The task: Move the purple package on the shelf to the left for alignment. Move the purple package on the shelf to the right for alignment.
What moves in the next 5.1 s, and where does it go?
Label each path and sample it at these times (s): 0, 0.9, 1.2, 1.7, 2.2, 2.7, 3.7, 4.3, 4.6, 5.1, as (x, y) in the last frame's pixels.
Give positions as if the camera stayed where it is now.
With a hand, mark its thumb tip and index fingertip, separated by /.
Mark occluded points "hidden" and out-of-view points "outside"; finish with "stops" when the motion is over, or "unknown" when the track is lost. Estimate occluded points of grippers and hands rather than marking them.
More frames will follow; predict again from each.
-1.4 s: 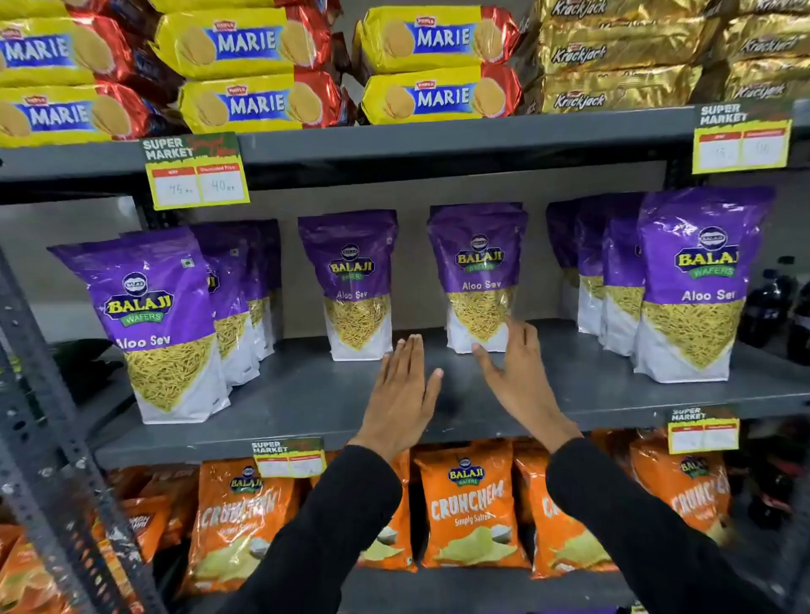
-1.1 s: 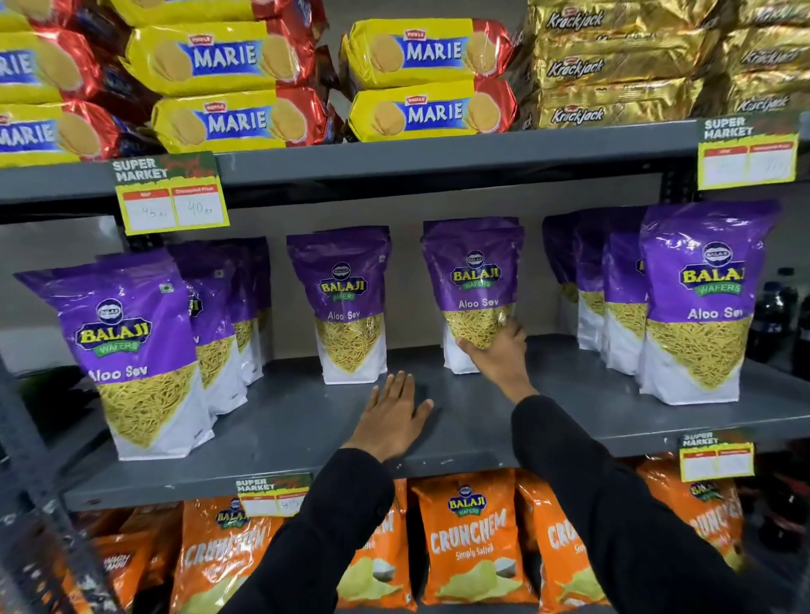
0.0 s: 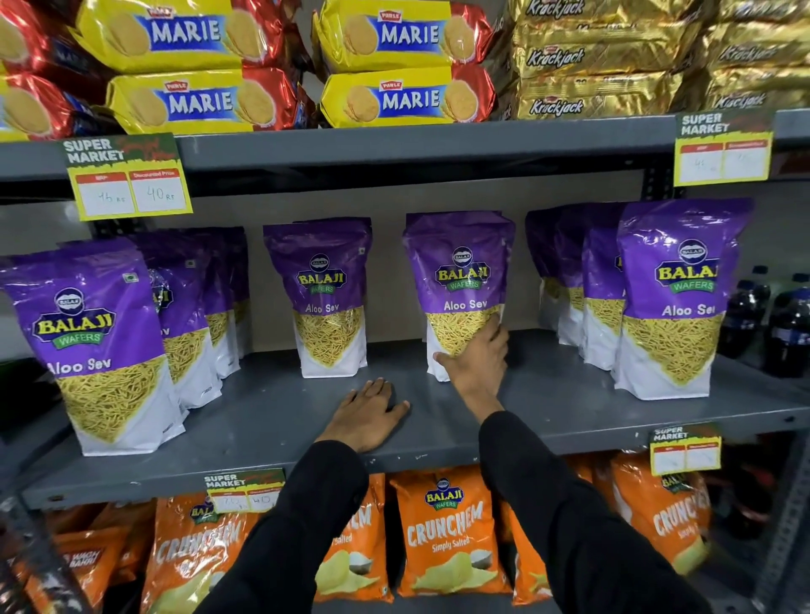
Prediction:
purple Balaji Aloo Sev pouch: (462, 297) (488, 311) (486, 311) (477, 312) stops
purple Balaji Aloo Sev pouch: (324, 299) (324, 299) (324, 299) (324, 299) (324, 299) (324, 299) (323, 296) (319, 317) (312, 329) (304, 339)
left hand: (407, 402)/(390, 386) (406, 404)/(389, 387) (406, 404)/(389, 388) (406, 403)/(389, 393) (397, 407)/(386, 391) (266, 409)/(267, 395) (250, 416)/(253, 396) (252, 418)/(252, 394) (251, 420)/(253, 404) (248, 418)/(254, 409)
right hand: (433, 359)/(497, 318) (456, 385)/(533, 342) (454, 386)/(533, 342) (444, 386)/(525, 344) (453, 391)/(526, 350) (301, 366)/(353, 335) (289, 354)/(363, 330) (279, 388)/(362, 353) (269, 406)/(359, 367) (259, 422)/(354, 379)

